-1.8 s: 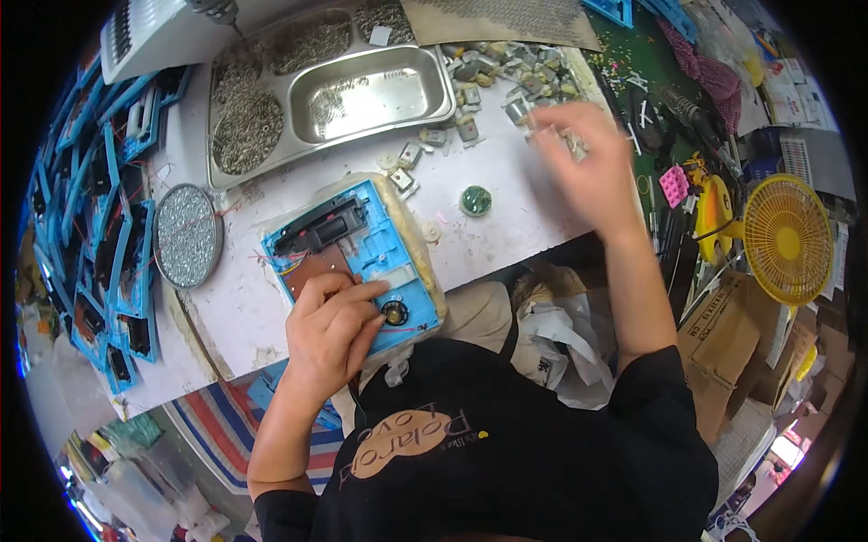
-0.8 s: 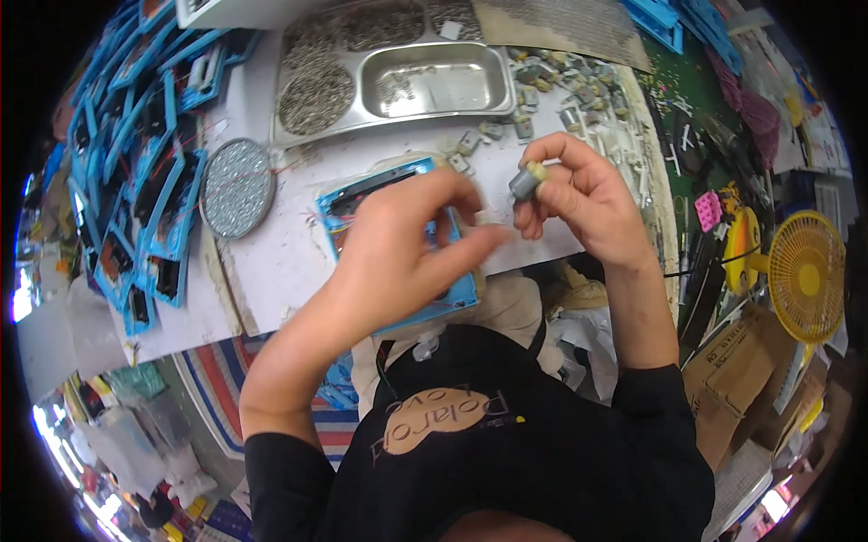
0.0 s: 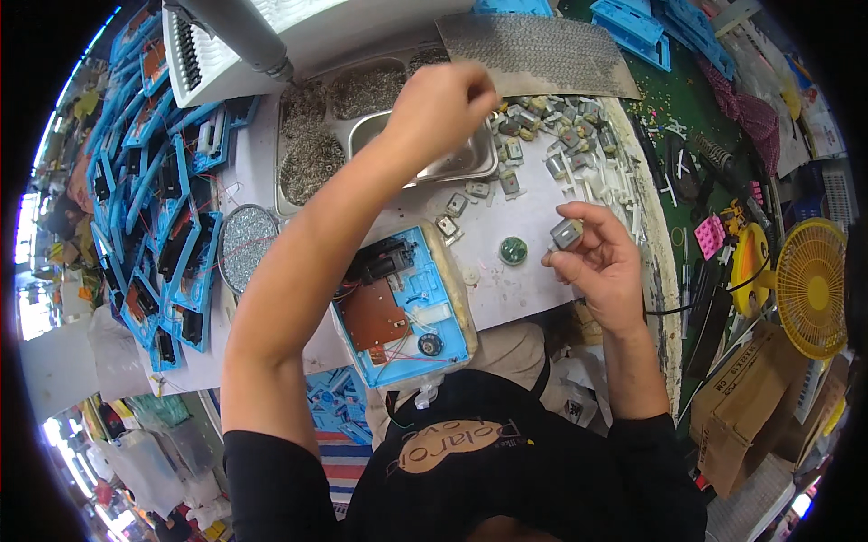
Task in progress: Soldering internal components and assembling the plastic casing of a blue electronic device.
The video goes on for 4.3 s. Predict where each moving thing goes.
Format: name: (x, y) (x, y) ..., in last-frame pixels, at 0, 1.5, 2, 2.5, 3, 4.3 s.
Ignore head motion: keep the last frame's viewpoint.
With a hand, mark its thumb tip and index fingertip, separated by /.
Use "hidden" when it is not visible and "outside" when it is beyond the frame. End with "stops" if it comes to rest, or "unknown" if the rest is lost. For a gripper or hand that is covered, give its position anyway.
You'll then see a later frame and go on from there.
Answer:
small grey DC motor: (566, 234) (529, 235) (460, 321) (454, 334) (442, 350) (435, 273)
left hand: (499, 105)/(484, 100) (429, 354)/(428, 341) (448, 349)/(430, 331) (430, 348)/(420, 347) (428, 357)/(419, 349) (384, 324)/(377, 317)
right hand: (551, 266)/(556, 211) (530, 257)/(513, 227) (462, 345)/(440, 303) (462, 360)/(450, 320) (462, 360)/(437, 353) (448, 277)/(440, 263)

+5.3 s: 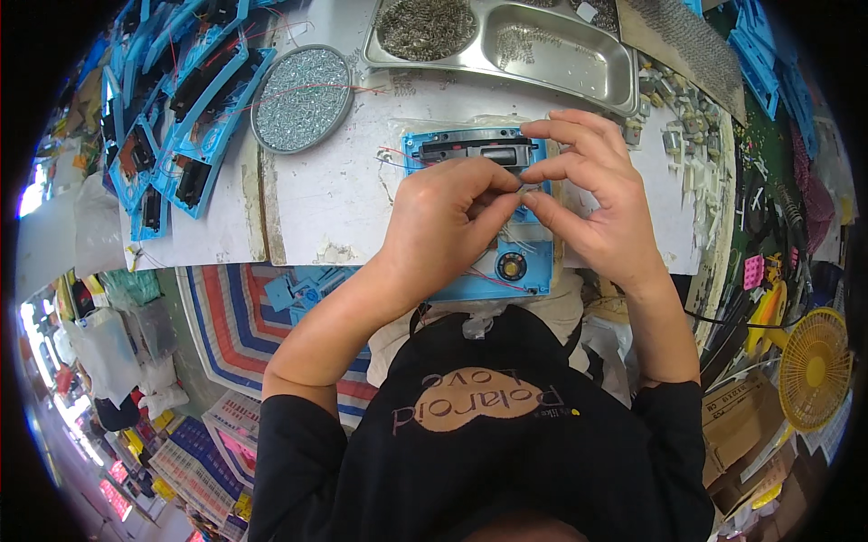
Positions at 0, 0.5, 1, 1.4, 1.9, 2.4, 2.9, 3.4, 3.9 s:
black-handled soldering iron: hidden hidden hidden hidden (805, 293) (627, 277) (623, 275) (623, 276) (636, 274)
left hand: (511, 201)/(507, 188) (499, 204)/(497, 196) (517, 207)/(530, 195) (511, 204)/(516, 193) stops
right hand: (536, 196)/(539, 184) (530, 209)/(536, 199) (608, 215)/(616, 202) (789, 273)/(785, 262) (809, 324)/(807, 310) (618, 292)/(636, 270) (615, 286)/(631, 266) (616, 287)/(631, 266) (633, 287)/(650, 267)

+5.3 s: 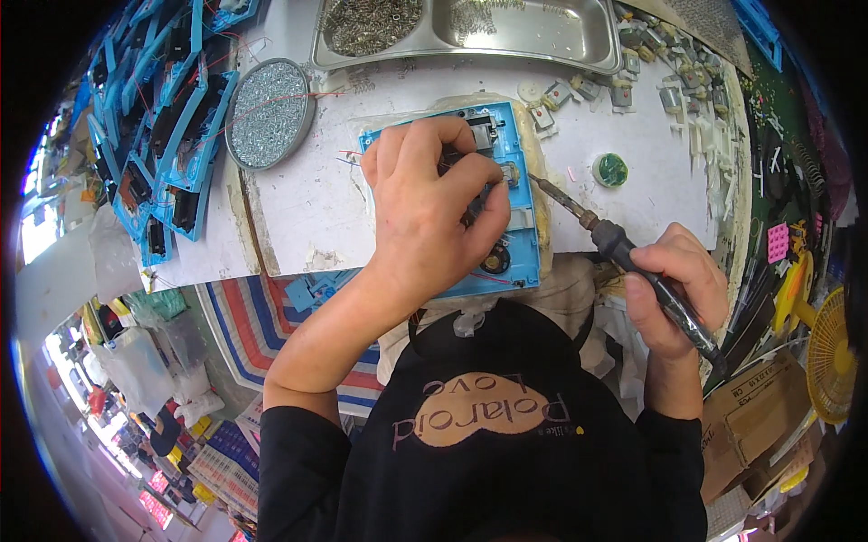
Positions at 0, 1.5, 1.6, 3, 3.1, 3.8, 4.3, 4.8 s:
black-handled soldering iron: (629, 260) (622, 238) (622, 238) (624, 240) (624, 240) (623, 240) (650, 221) (601, 183)
left hand: (490, 186)/(491, 174) (485, 184)/(496, 168) (485, 185)/(495, 168) (482, 187)/(495, 169) (482, 187)/(495, 169) (484, 189)/(500, 165) (376, 199)/(368, 181) (438, 178)/(429, 171)
right hand: (622, 274)/(640, 248) (619, 253)/(634, 228) stops

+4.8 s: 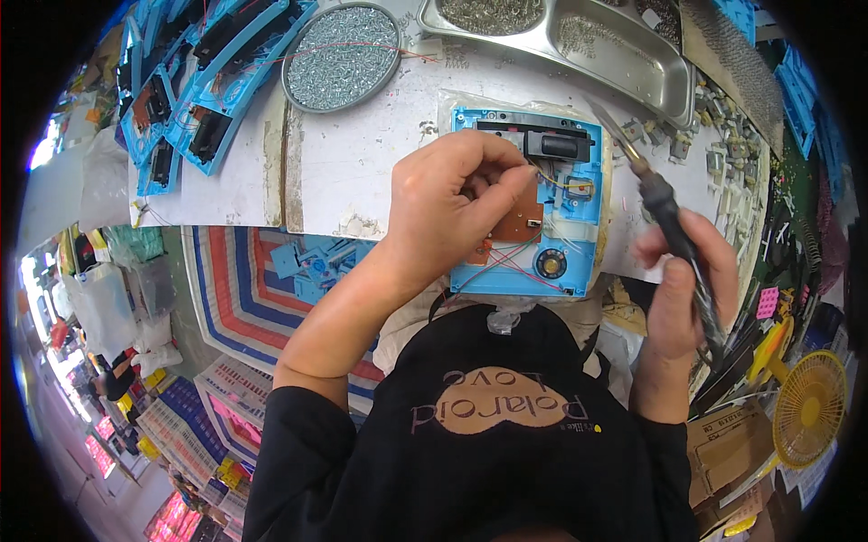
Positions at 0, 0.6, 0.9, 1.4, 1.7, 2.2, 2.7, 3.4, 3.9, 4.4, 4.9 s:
black-handled soldering iron: (669, 221) (570, 130) (580, 130) (609, 154) (599, 144) (594, 140) (584, 136) (656, 255) (623, 264) (624, 263) (634, 267)
left hand: (519, 174)/(513, 165) (525, 177)/(525, 161) (515, 180)/(525, 162) (474, 167)/(477, 150) (531, 190)/(542, 172) (524, 183)/(528, 172) (521, 182)/(523, 173) (526, 172)/(510, 165) (525, 167)/(511, 166) (523, 167)/(512, 166) (517, 166)/(510, 163)
right hand: (651, 265)/(678, 212) (555, 170)/(554, 102) (560, 172)/(563, 113) (582, 196)/(600, 149) (567, 191)/(589, 146) (559, 184)/(583, 134) (561, 175)/(573, 128) (640, 274)/(666, 252) (610, 274)/(627, 260) (613, 271)/(624, 258) (624, 277)/(639, 261)

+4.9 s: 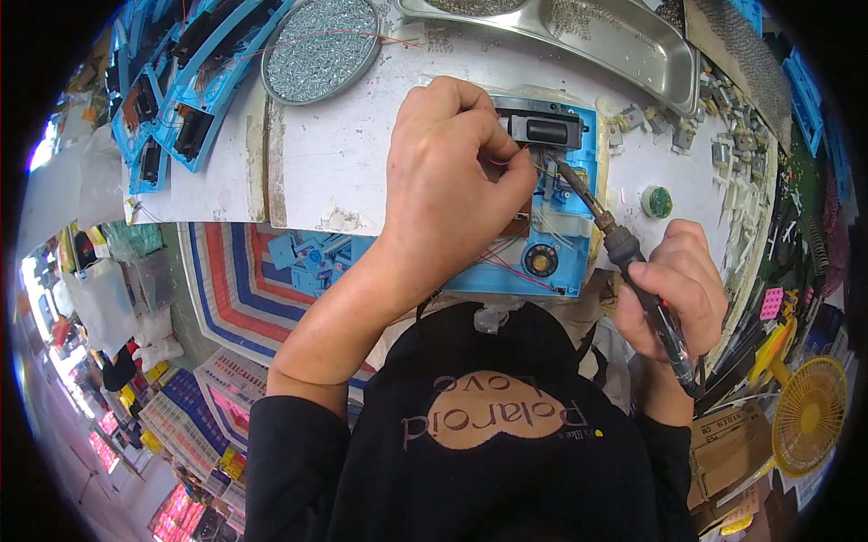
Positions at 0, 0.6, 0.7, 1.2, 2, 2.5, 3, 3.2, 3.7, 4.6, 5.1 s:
black-handled soldering iron: (632, 267) (620, 255) (617, 253) (618, 249) (627, 261) (665, 274) (659, 221) (681, 221) (656, 319) (643, 312) (662, 319)
left hand: (506, 155)/(497, 151) (503, 152)/(494, 149) (503, 152)/(494, 149) (504, 153)/(497, 148) (504, 151)/(495, 148) (497, 171)/(491, 149) (539, 218)/(544, 204) (545, 212)/(554, 201) (523, 237)/(537, 227) stops
right hand: (620, 277)/(637, 261) (606, 262)/(619, 243) (604, 259)/(617, 242) (604, 256)/(616, 239) (617, 270)/(631, 253) (651, 289)/(675, 269) (635, 251)/(656, 203) (661, 252)/(681, 207) (646, 334)/(659, 313) (624, 316)/(633, 302) (646, 331)/(658, 312)

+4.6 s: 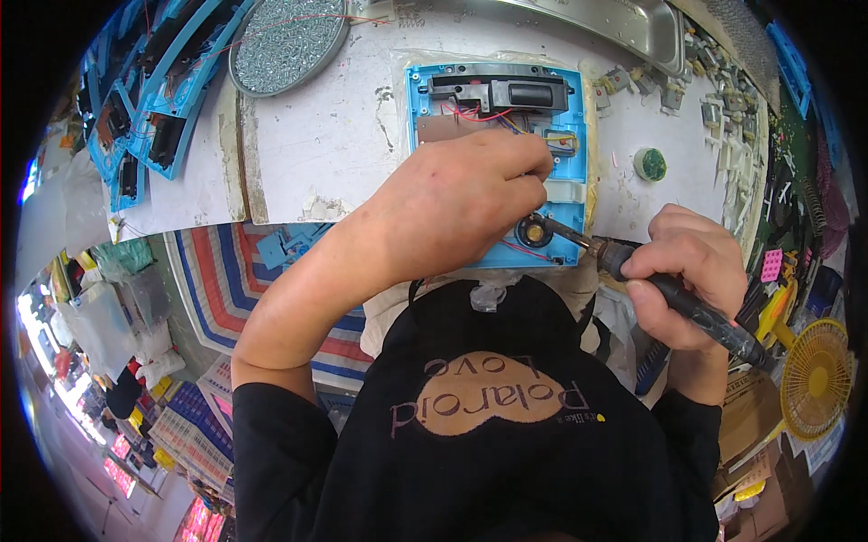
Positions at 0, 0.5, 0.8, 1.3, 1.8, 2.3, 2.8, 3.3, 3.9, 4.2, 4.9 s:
black-handled soldering iron: (648, 278) (668, 284) (681, 283) (681, 279) (654, 286) (653, 286) (657, 287) (689, 289) (822, 329) (819, 258) hidden
left hand: (516, 209)/(524, 198) (518, 209)/(525, 198) (521, 211)/(530, 200) (519, 215)/(535, 204) (518, 217)/(531, 208) (520, 217)/(533, 205) (521, 216)/(532, 206) (517, 217)/(531, 206) (497, 216)/(508, 206) (497, 217)/(506, 204) (485, 205)/(501, 190)
right hand: (628, 283)/(638, 267) (653, 297)/(664, 276) (668, 302)/(679, 275) (669, 296)/(682, 270) (637, 294)/(647, 274) (638, 290)/(646, 277) (640, 295)/(652, 277) (673, 305)/(687, 279) (829, 329)/(833, 322) (828, 254)/(827, 252) (538, 245)/(561, 221)

